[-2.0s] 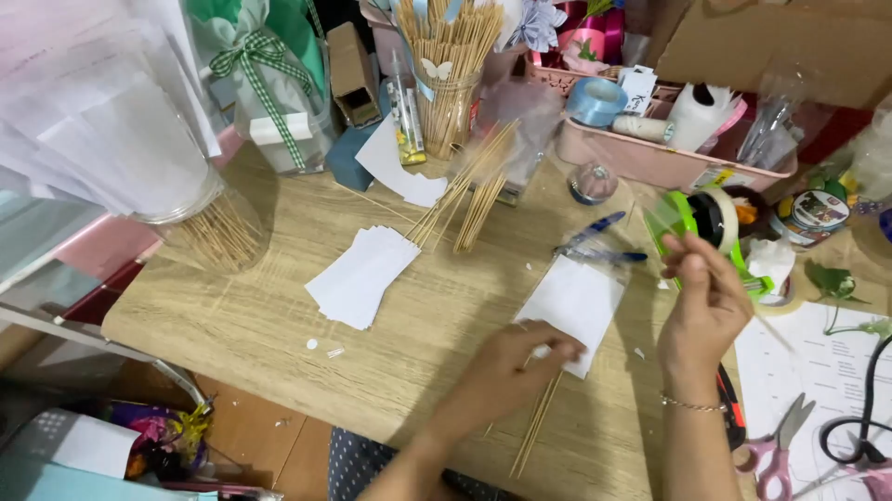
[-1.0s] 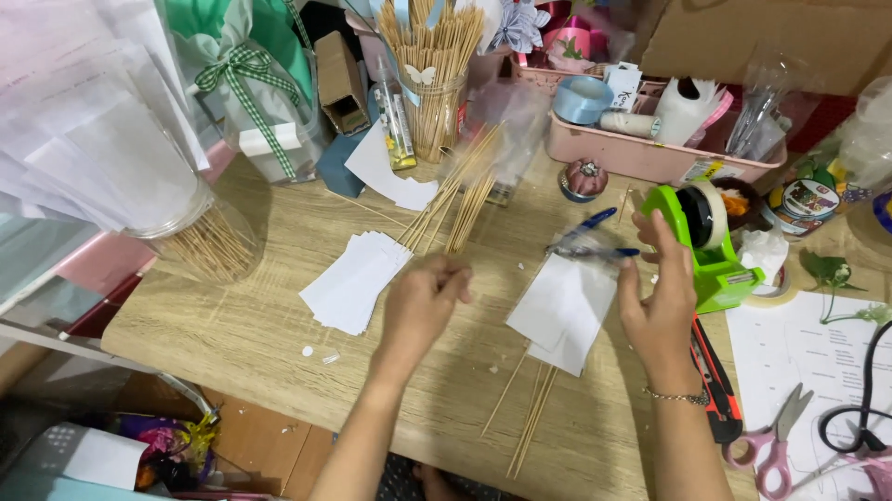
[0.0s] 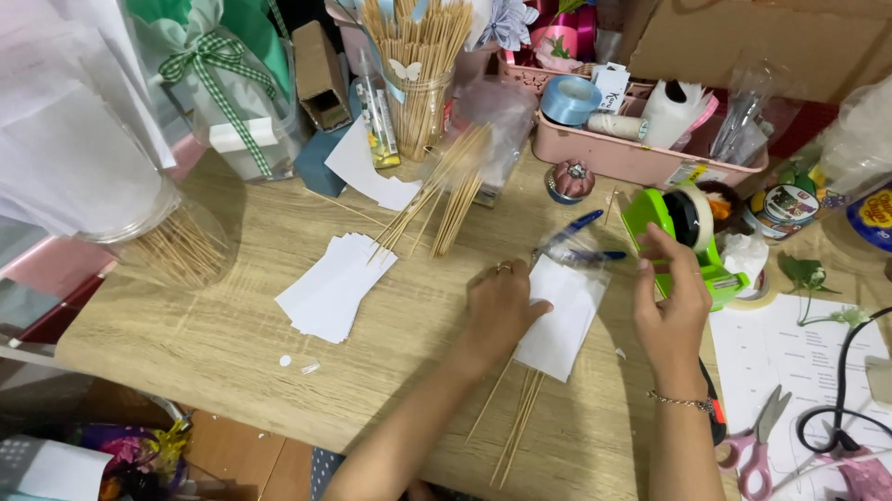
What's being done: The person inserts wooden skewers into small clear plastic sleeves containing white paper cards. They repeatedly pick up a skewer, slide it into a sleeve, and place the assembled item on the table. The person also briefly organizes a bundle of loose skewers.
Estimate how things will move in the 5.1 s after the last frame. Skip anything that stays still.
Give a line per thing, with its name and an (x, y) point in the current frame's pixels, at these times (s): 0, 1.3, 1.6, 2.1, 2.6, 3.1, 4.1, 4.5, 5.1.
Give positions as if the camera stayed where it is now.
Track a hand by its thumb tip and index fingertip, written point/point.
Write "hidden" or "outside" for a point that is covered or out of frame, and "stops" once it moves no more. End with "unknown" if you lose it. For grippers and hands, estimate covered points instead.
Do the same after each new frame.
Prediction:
wooden skewer with clear sleeve: (511, 355) (680, 248) (700, 252) (726, 255) (707, 257) (697, 253) (679, 249) (674, 247) (531, 261)
white paper card: (544, 295) (598, 243) (618, 249) (625, 253) (608, 255) (441, 230) (335, 284) stops
left hand: (546, 302)/(520, 278) (496, 230)/(500, 234) (504, 236)/(512, 243) (534, 250)/(560, 255) (528, 252)/(556, 264) (369, 254)/(395, 247) (326, 318)/(308, 297) (491, 322)/(498, 303) (513, 243)/(537, 243)
right hand: (649, 260)/(650, 227) (731, 252)/(712, 258) (754, 253)/(733, 262) (764, 256)/(739, 263) (742, 251)/(720, 259) (796, 263)/(787, 273) (776, 259)/(764, 267) (695, 252)/(687, 245) (589, 309)/(565, 290)

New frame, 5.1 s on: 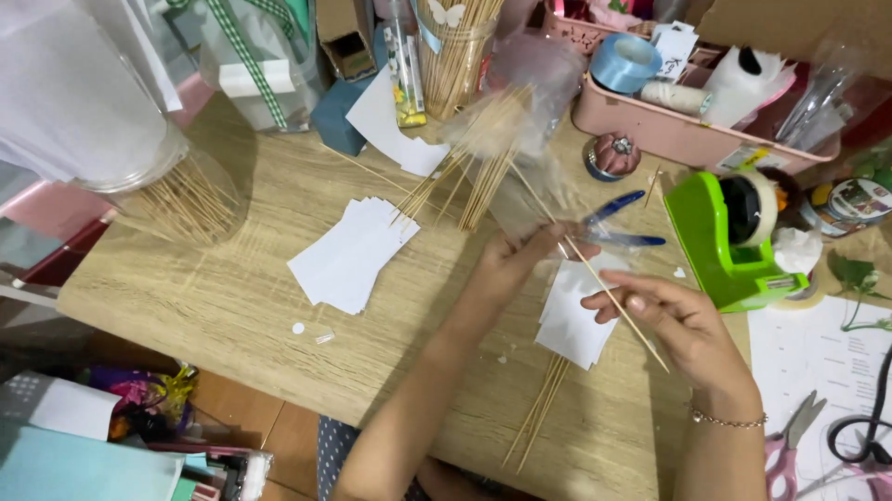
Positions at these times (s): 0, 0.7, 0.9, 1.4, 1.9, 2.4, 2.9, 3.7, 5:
wooden skewer with clear sleeve: (571, 246) (584, 197) (531, 122) (473, 152) (468, 168) stops
wooden skewer with clear sleeve: hidden hidden hidden hidden hidden (554, 360) (558, 357) (550, 371) (750, 248)
white paper card: (578, 315) (578, 315) (578, 315) (578, 315) (578, 315) (578, 315) (588, 306) (582, 323) (650, 232)
left hand: (558, 227)/(582, 227) (597, 261)/(604, 255) (518, 209)/(521, 208) (442, 198)/(450, 185) (403, 182)/(398, 157) (443, 196)/(443, 169) (576, 264)/(587, 247) (595, 279)/(566, 231) (553, 225)/(552, 220)
right hand: (629, 303)/(603, 279) (595, 290)/(585, 287) (605, 279)/(593, 270) (616, 274)/(605, 271) (617, 282)/(628, 256) (596, 298)/(627, 250) (613, 292)/(632, 249) (620, 271)/(638, 234) (801, 251)/(778, 255)

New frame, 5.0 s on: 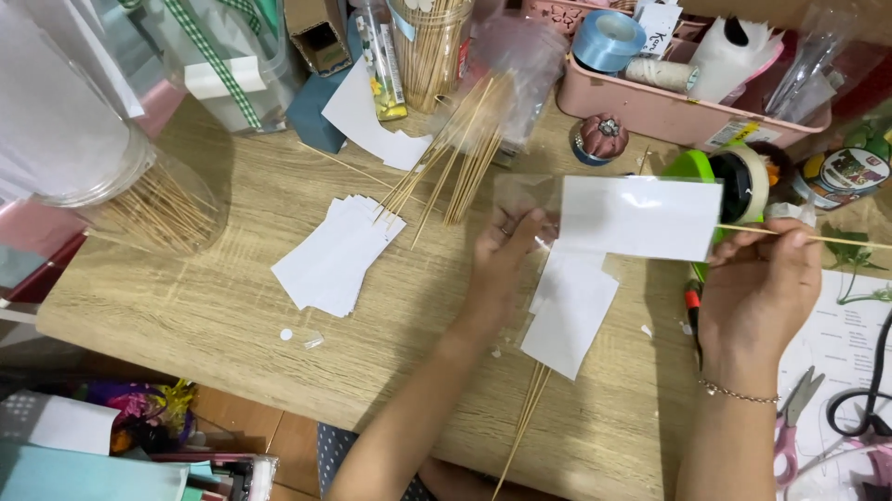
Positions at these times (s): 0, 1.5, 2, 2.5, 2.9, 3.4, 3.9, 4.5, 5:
wooden skewer with clear sleeve: (743, 230) (758, 238) (737, 235) (716, 235) (704, 209) (561, 193) (591, 161) (458, 154) (447, 158)
white paper card: (640, 218) (604, 231) (319, 239) (328, 256) stops
left hand: (540, 217)/(540, 211) (506, 228)/(537, 224) (268, 287)/(281, 263) (325, 290)/(319, 268) (605, 274)/(604, 251) (581, 209)/(588, 213) (597, 242)/(599, 233) (441, 200)/(442, 194) (456, 187)/(463, 168)
right hand: (796, 230)/(772, 235) (883, 251)/(867, 258) (849, 249)/(842, 263) (846, 240)/(839, 245) (702, 251)/(718, 215) (600, 279)/(586, 245) (583, 274)/(577, 271) (600, 265)/(590, 258) (584, 292)/(611, 243)

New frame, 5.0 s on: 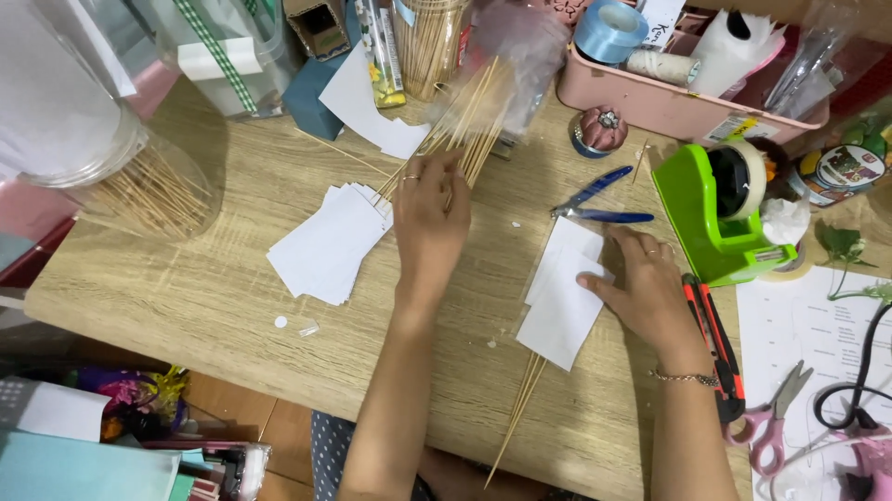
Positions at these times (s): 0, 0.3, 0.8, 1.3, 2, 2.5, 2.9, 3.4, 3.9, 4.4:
wooden skewer with clear sleeve: (537, 359) (537, 359) (539, 330) (578, 334) (701, 223) (777, 233) (783, 239) (785, 239) (781, 237) (776, 231)
white paper card: (564, 310) (564, 310) (586, 280) (600, 267) (591, 204) (666, 213) (670, 221) (671, 226) (675, 226) (513, 196)
left hand: (458, 175)/(465, 156) (554, 219)/(562, 200) (580, 259)/(581, 241) (588, 253)/(572, 257) (583, 219)/(575, 234) (546, 199)/(542, 196) (566, 214)/(564, 204) (570, 214)/(564, 216) (577, 216)/(594, 221) (415, 197)/(444, 191)
right hand: (583, 283)/(611, 235) (588, 281)/(610, 235) (635, 253)/(645, 223) (689, 220)/(682, 210) (731, 228)/(725, 213) (854, 239)/(817, 240) (861, 239)/(822, 245) (866, 240)/(829, 245) (865, 240)/(827, 245) outside/(864, 258)

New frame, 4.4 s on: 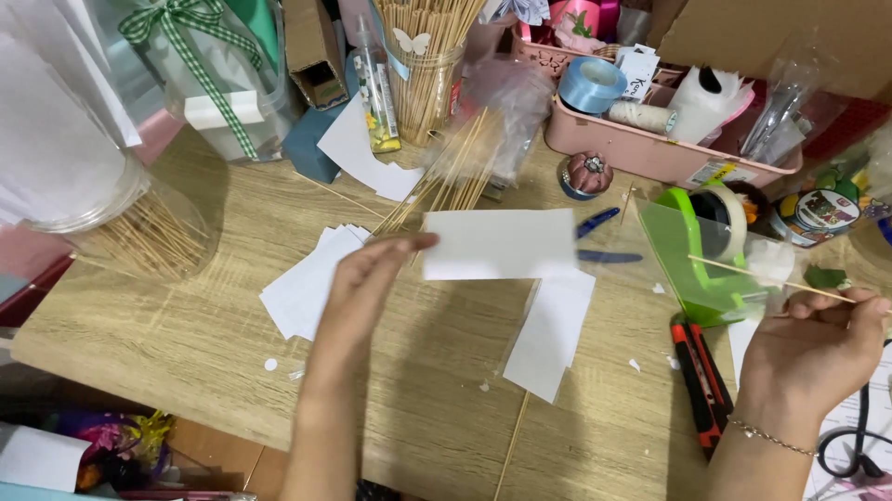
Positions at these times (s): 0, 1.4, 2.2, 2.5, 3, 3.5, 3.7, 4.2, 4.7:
wooden skewer with clear sleeve: (760, 276) (617, 216) (467, 149) (447, 176) (437, 192) stops
white paper card: (499, 244) (314, 286) stops
wooden skewer with clear sleeve: hidden hidden (522, 392) (522, 392) (525, 394) (532, 397) (553, 376) (689, 282) (731, 277)
white paper card: (546, 338) (546, 338) (546, 338) (546, 338) (537, 340) (550, 341) (548, 321) (580, 265) (631, 264)
left hand: (403, 244)/(433, 238) (584, 322)/(590, 333) (429, 223)/(426, 225) (421, 229)/(417, 228) (542, 282)/(541, 259) (551, 317)/(539, 255) (546, 286)/(529, 259) (540, 271)/(524, 269) (528, 260)/(524, 255)
right hand: (879, 296)/(847, 303) (609, 295)/(601, 253) (603, 291)/(598, 248) (594, 302)/(588, 261) (563, 332)/(576, 287) (588, 313)/(591, 268) (625, 292)/(625, 256) (688, 281)/(686, 249) (790, 276)/(763, 282)

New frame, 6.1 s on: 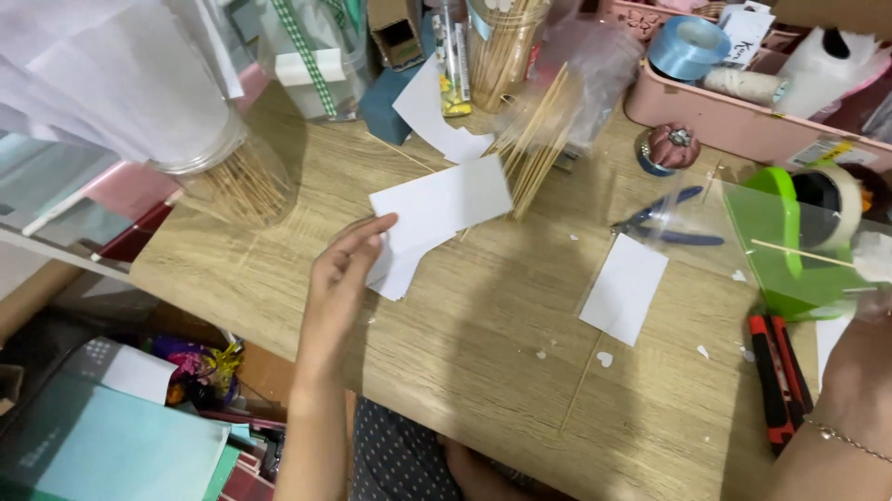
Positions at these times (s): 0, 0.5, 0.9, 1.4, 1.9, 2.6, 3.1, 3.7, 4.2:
wooden skewer with clear sleeve: hidden (806, 247) (828, 223) (656, 247) (637, 176) (522, 144) (514, 155) stops
white paper card: (442, 200) (387, 239) stops
wooden skewer with clear sleeve: (598, 337) (598, 337) (598, 337) (598, 337) (598, 337) (598, 337) (598, 337) (611, 340) (738, 241)
white paper card: (623, 288) (623, 288) (623, 288) (623, 288) (623, 288) (623, 288) (623, 288) (638, 294) (644, 190)
left hand: (381, 240)/(396, 218) (368, 279)/(356, 255) (672, 315)/(667, 291) (650, 230)/(670, 234) (647, 238)/(656, 239) (499, 193)/(498, 190) (623, 261)/(606, 233) (626, 264)/(617, 255) (580, 208)/(578, 205)

